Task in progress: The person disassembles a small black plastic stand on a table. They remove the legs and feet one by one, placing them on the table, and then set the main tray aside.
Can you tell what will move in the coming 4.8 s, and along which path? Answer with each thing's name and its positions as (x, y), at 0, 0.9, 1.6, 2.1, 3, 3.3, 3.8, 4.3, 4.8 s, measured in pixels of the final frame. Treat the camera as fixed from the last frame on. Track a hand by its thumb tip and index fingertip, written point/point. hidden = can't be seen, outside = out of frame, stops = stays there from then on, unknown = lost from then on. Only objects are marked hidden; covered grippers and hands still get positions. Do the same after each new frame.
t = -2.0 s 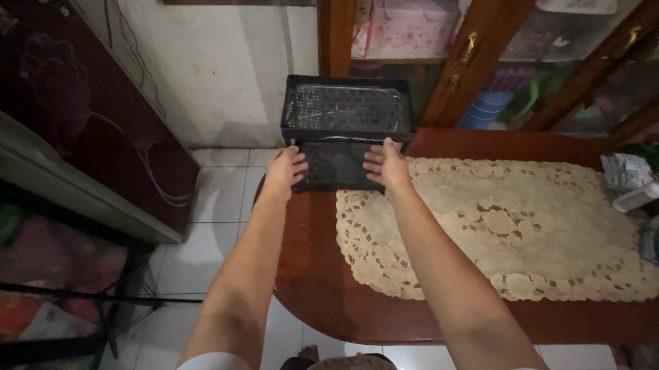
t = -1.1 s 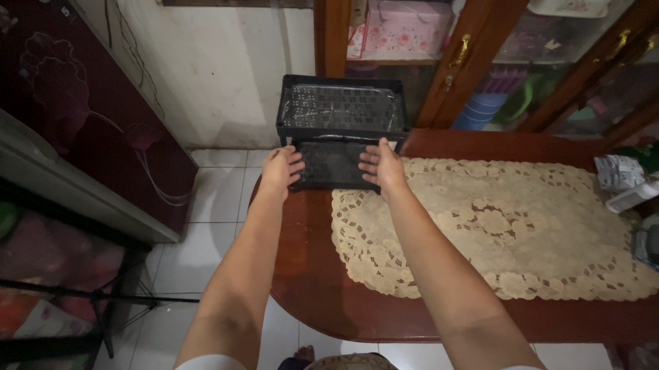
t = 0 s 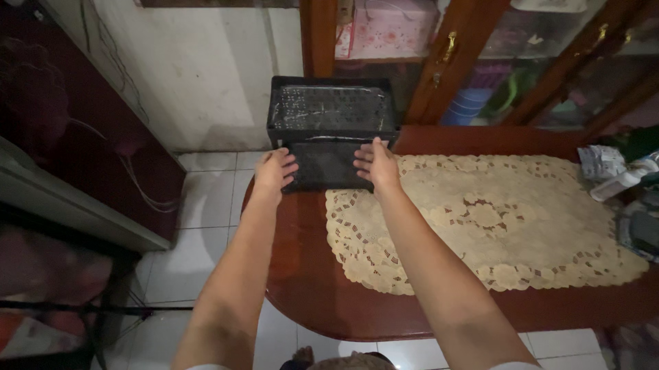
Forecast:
black perforated plastic tray: (333, 107) (331, 108) (338, 105) (338, 104) (333, 81) (333, 89) (328, 94) (328, 97) (323, 96)
black plastic stand base with legs and wheels: (326, 164) (323, 163) (337, 160) (338, 159) (343, 160) (343, 170) (339, 177) stops
left hand: (282, 151)/(287, 151) (293, 134)/(292, 133) (367, 129)/(362, 119) (379, 135)/(375, 132) (379, 84)/(372, 87) (378, 85)/(369, 89) (375, 88)/(365, 94) (375, 89)/(366, 94) (369, 88)/(362, 93)
right hand: (378, 139)/(362, 147) (395, 137)/(382, 143) (403, 145)/(412, 133) (390, 144)/(392, 140) (397, 103)/(392, 105) (398, 101)/(394, 103) (391, 104)/(387, 111) (388, 108)/(386, 120) (389, 122)/(382, 128)

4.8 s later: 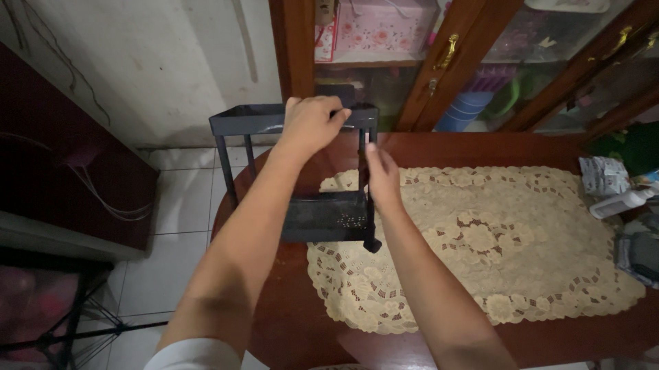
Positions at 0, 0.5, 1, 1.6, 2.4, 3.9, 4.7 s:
black perforated plastic tray: (293, 118) (299, 112) (329, 116) (321, 111) (329, 109) stops
black plastic stand base with legs and wheels: (311, 216) (327, 207) (345, 232) (322, 233) (333, 219) stops
left hand: (347, 113)/(339, 116) (342, 105)/(333, 109) (334, 107)/(327, 119) (352, 102)/(340, 88) (351, 127)/(351, 98) (355, 130)/(360, 97) (349, 127)/(348, 97)
right hand: (372, 146)/(365, 150) (388, 142)/(404, 135) (412, 121)/(402, 134) (380, 131)/(376, 142) (366, 125)/(367, 143) (366, 140)/(362, 145) (393, 147)/(384, 156)

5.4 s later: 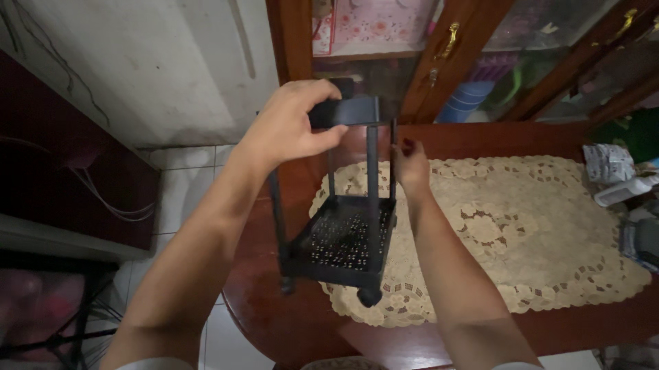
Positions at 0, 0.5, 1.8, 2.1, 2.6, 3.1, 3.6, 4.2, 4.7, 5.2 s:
black perforated plastic tray: (335, 107) (330, 107) (321, 122) (315, 123) (312, 126) (311, 129) (310, 130) (308, 131) (307, 132) (303, 129)
black plastic stand base with legs and wheels: (343, 241) (336, 247) (322, 232) stops
left hand: (342, 130)/(336, 101) (313, 120)/(310, 88) (305, 134)/(291, 110) (358, 140)/(350, 112) (358, 139)/(351, 117) (356, 143)/(349, 124) (358, 143)/(350, 121) (357, 145)/(346, 124) (357, 143)/(346, 123) (353, 141)/(341, 121)
right hand: (394, 146)/(408, 140) (406, 147)/(402, 153) (390, 154)/(390, 162) (388, 157)/(391, 163) (378, 153)/(383, 170) (377, 138)/(381, 159) (374, 139)/(381, 164) (376, 141)/(379, 159) (375, 139)/(379, 166) (371, 150)/(374, 162)

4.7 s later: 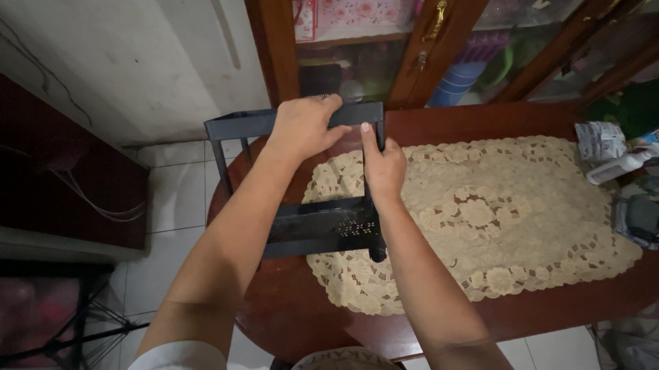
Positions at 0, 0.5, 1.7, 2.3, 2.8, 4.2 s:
black perforated plastic tray: (295, 120) (290, 118) (302, 95) (289, 79) (295, 77) (302, 84)
black plastic stand base with legs and wheels: (314, 227) (316, 227) (322, 229) (308, 224) (309, 212) (311, 215)
left hand: (346, 130)/(334, 109) (343, 128)/(329, 107) (301, 116)/(291, 93) (281, 67)/(269, 56) (300, 97)/(279, 67) (313, 103)/(291, 80)
right hand: (365, 125)/(371, 153) (361, 137)/(365, 149) (385, 132)/(383, 152) (354, 129)/(358, 150) (347, 130)/(345, 147) (343, 94)/(351, 128)

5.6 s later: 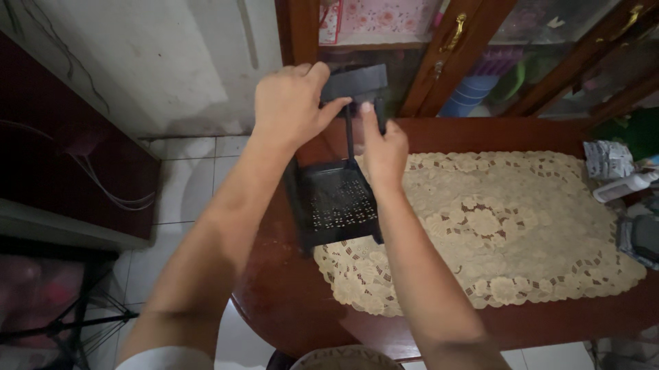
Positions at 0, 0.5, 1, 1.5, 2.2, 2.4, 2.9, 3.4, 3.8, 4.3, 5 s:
black perforated plastic tray: (332, 85) (315, 54) (328, 53) (342, 66) (375, 121) (380, 136) (382, 136) (424, 127) (442, 141) (456, 155) (451, 159)
black plastic stand base with legs and wheels: (336, 203) (333, 201) (322, 199) (311, 192) (318, 200) stops
left hand: (345, 103)/(319, 84) (328, 69)/(294, 51) (324, 63)/(284, 47) (317, 77)/(281, 66) (366, 133)/(334, 105) (372, 156)/(335, 120) (352, 108)/(319, 73) (367, 128)/(363, 120) (393, 139)/(381, 129) (458, 178)/(438, 158) (421, 261)/(410, 251)
right hand: (366, 105)/(366, 124) (368, 125)/(364, 134) (355, 170)/(356, 182) (343, 205)/(343, 212) (461, 141)/(407, 149) (455, 132)/(396, 151) (441, 139)/(415, 144) (476, 151)/(451, 148) (471, 170)/(454, 170) (472, 178)/(461, 179) (464, 177)/(454, 180)

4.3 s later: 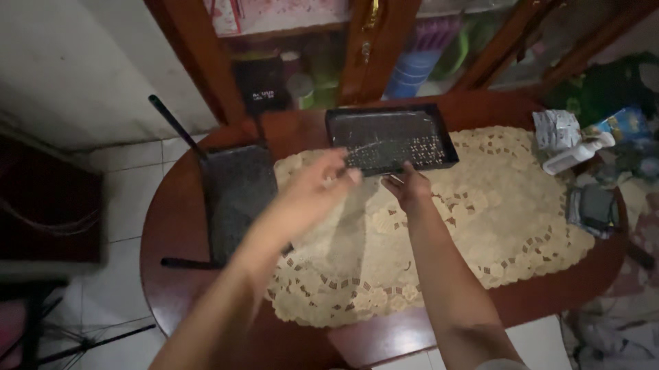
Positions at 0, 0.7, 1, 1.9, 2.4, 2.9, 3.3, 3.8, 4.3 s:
black plastic stand base with legs and wheels: (245, 203) (245, 203) (245, 203) (245, 203) (247, 197) (242, 203) (235, 198) (236, 186) (238, 186)
left hand: (356, 178)/(343, 153) (358, 258)/(350, 247) (357, 275)/(351, 261) (277, 264)/(274, 255) (272, 258)/(266, 250) (262, 259)/(251, 242) (245, 235)/(237, 213) (248, 212)/(235, 192) (253, 209)/(236, 193)
right hand: (408, 163)/(399, 164) (405, 160)/(397, 164) (404, 162)/(396, 166) (373, 170)/(372, 163) (278, 240)/(282, 220) (260, 164)/(270, 170) (258, 138)/(253, 145) (262, 117)/(257, 127) (263, 103)/(260, 125)

